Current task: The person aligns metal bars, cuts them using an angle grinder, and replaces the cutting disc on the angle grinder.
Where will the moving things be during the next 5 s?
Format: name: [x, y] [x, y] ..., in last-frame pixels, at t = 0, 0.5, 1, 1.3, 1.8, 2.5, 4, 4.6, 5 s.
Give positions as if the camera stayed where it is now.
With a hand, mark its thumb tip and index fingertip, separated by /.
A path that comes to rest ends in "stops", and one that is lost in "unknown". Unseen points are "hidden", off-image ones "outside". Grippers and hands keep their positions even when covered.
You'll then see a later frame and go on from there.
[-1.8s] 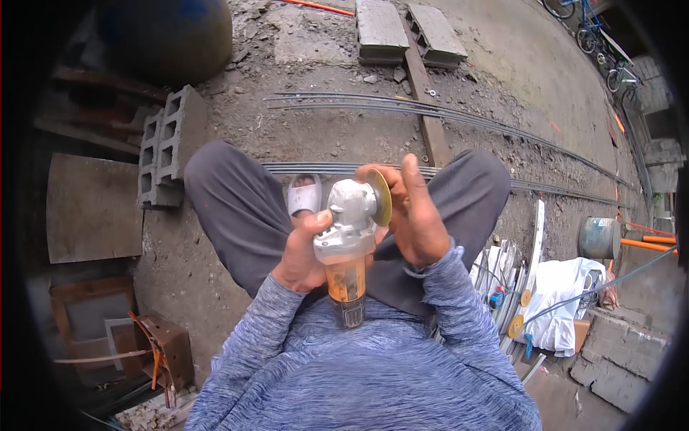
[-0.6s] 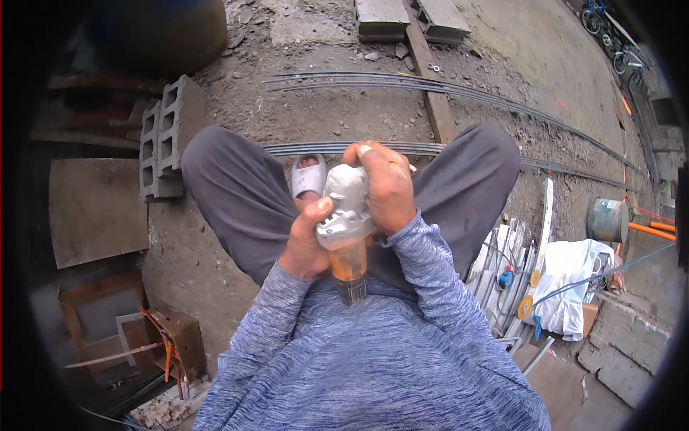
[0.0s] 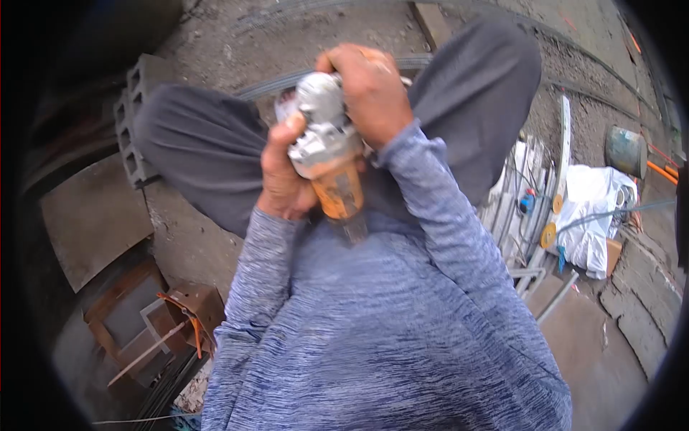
orange and silver angle grinder: [328, 156] [321, 155] [324, 153] [317, 154] [305, 148] [300, 146] [304, 152] [275, 199] [284, 196]
small worn yellow cutting disc: hidden [345, 79] [335, 64] [327, 66] [313, 70] [313, 72] hidden [255, 124] [263, 131]
left hand: [290, 117]/[341, 104] [275, 110]/[326, 99] [286, 99]/[335, 95] [280, 107]/[335, 102] [266, 113]/[333, 105] [269, 116]/[330, 104] [266, 117]/[326, 108] [205, 163]/[294, 108] [223, 141]/[291, 99]
right hand: [329, 66]/[322, 70] [321, 24]/[294, 64] [324, 32]/[307, 70] [313, 42]/[306, 78] [293, 28]/[281, 78] [285, 26]/[278, 78] [287, 75]/[297, 74] [276, 124]/[280, 116] [284, 167]/[293, 73]

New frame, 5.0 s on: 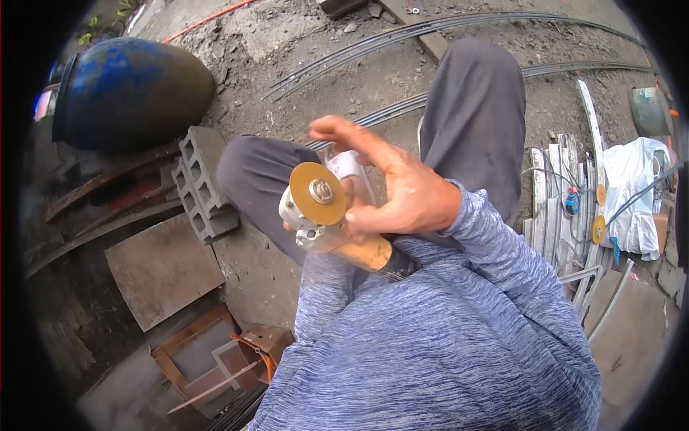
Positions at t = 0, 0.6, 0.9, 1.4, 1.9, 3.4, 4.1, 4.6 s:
small worn yellow cutting disc: [318, 193] [321, 198] [323, 196] [326, 202] [323, 202] [327, 205] stops
left hand: [288, 205]/[334, 163] [322, 187]/[337, 165] [322, 192]/[336, 166] [323, 200]/[346, 170] [312, 201]/[347, 162] [311, 193]/[328, 176] [322, 201]/[326, 174] [303, 195]/[337, 172]
right hand: [334, 223]/[328, 153] [327, 212]/[339, 185] [325, 205]/[326, 179] [325, 210]/[321, 184] [322, 214]/[320, 182] [336, 211]/[309, 189] [333, 212]/[313, 188] [331, 218]/[314, 185]

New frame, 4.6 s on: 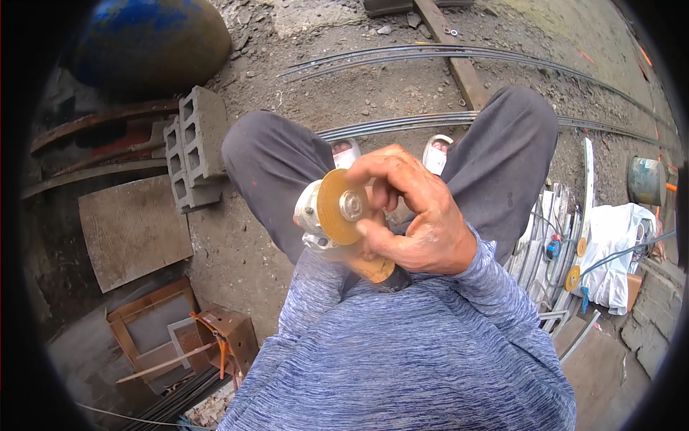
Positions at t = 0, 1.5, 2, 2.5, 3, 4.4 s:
orange and silver angle grinder: [351, 256] [351, 257] [350, 258] [349, 257] [360, 269] [410, 255]
small worn yellow cutting disc: [343, 207] [344, 208] [340, 208] [340, 209] [346, 209] [585, 247]
round metal lock nut: [351, 205] [351, 206] [352, 208] [352, 206] [392, 204] hidden
left hand: [322, 190]/[359, 174] [326, 191]/[354, 179] [332, 192]/[347, 180] [325, 200]/[368, 197] [388, 200]/[383, 181] [402, 219]/[409, 214]
right hand: [362, 224]/[355, 186] [361, 226]/[358, 189] [364, 227]/[350, 192] [363, 220]/[357, 184] [347, 261]/[362, 166] [580, 248]/[586, 258]

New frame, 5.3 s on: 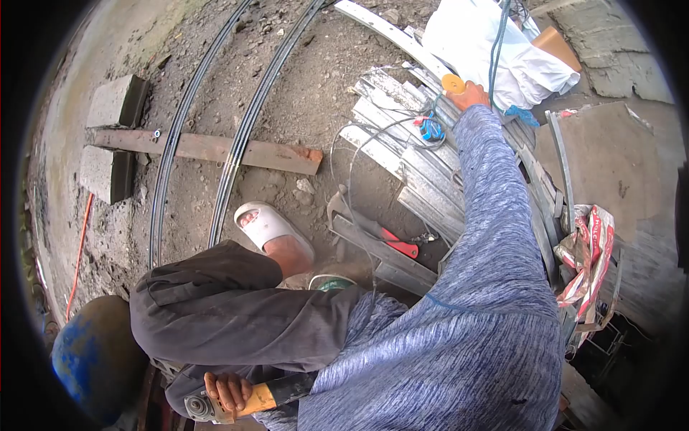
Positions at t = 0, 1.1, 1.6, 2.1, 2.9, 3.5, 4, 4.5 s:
small worn yellow cutting disc: [453, 84] [455, 86] [452, 87] [452, 89] [237, 171] [137, 299] [126, 328] outside
small worn yellow cutting disc: hidden hidden hidden [453, 90] [252, 158] [157, 252] [151, 252] [354, 397]
right hand: [446, 92]/[468, 88] [457, 90]/[470, 85] [455, 91]/[467, 85] [455, 93]/[463, 88] [243, 185]/[245, 154] [145, 314]/[132, 271] [136, 346]/[122, 311] outside

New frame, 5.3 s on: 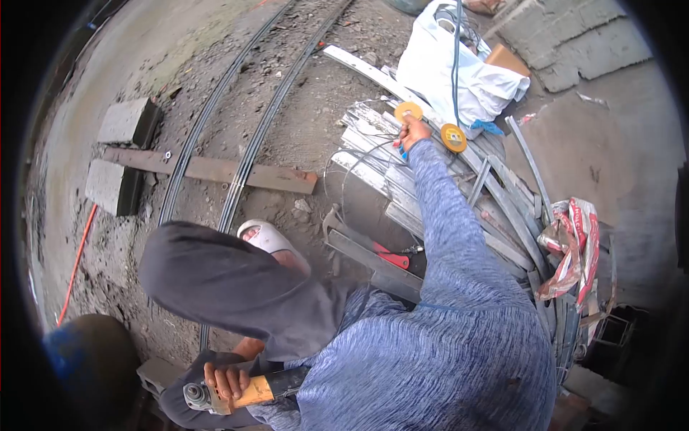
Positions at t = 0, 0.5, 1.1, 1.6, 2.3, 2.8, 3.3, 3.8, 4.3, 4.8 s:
orange and silver angle grinder: [239, 392] hidden hidden [251, 391] [250, 393] [248, 393] [248, 392] [247, 391] [242, 399] [250, 402]
small worn yellow cutting disc: [408, 112] [426, 111] stops
small worn yellow cutting disc: [408, 112] [425, 111] [425, 111] hidden hidden hidden hidden hidden hidden hidden
large yellow cutting disc: [453, 137] [453, 137] [453, 137] [453, 137] [452, 135] [451, 133] [460, 130] [465, 105] [208, 169] [197, 402]
right hand: [403, 115]/[406, 115] [422, 108]/[423, 112] [426, 112]/[422, 116] [426, 124]/[423, 123] [442, 142]/[454, 136] [443, 142]/[455, 139] [450, 133]/[460, 137] [483, 107]/[472, 101] [203, 167]/[191, 171] [183, 388]/[188, 385]

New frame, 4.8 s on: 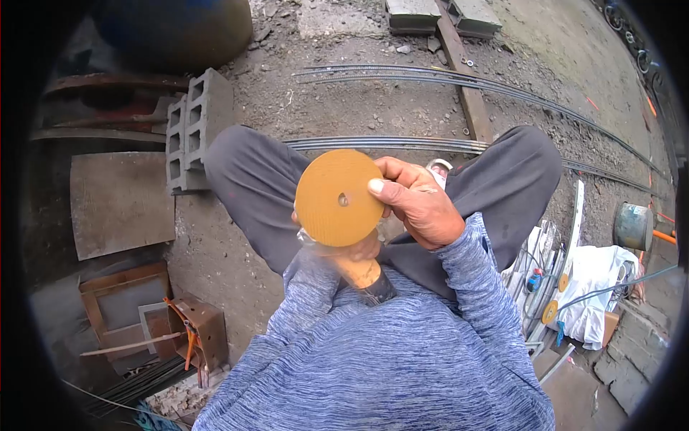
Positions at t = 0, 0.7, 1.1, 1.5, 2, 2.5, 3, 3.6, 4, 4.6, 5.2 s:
large yellow cutting disc: [340, 198] [327, 203] [325, 200] [318, 205] [312, 205] [306, 208] [309, 207] [312, 208] [318, 205] [322, 204] [337, 201]
round metal lock nut: hidden [375, 184] [375, 184] [369, 188] [359, 189] [385, 165] [397, 187] [404, 198] [424, 205] [397, 195] [316, 208]
left hand: [309, 203]/[364, 200] [315, 209]/[346, 226] [314, 244]/[333, 241] [312, 244]/[330, 246] [316, 233]/[334, 239] [322, 214]/[338, 219] [332, 217]/[341, 218] [315, 211]/[335, 215] [309, 213]/[350, 214] [285, 215]/[359, 203] [313, 211]/[321, 188]
right hand: [375, 179]/[359, 177] [355, 187]/[355, 188] [358, 186]/[358, 190] [348, 193]/[353, 195] [330, 196]/[348, 193] [386, 162]/[373, 151] [407, 192]/[393, 169] [401, 204]/[402, 183] [425, 199]/[417, 187] [397, 202]/[388, 188] [323, 224]/[316, 192]

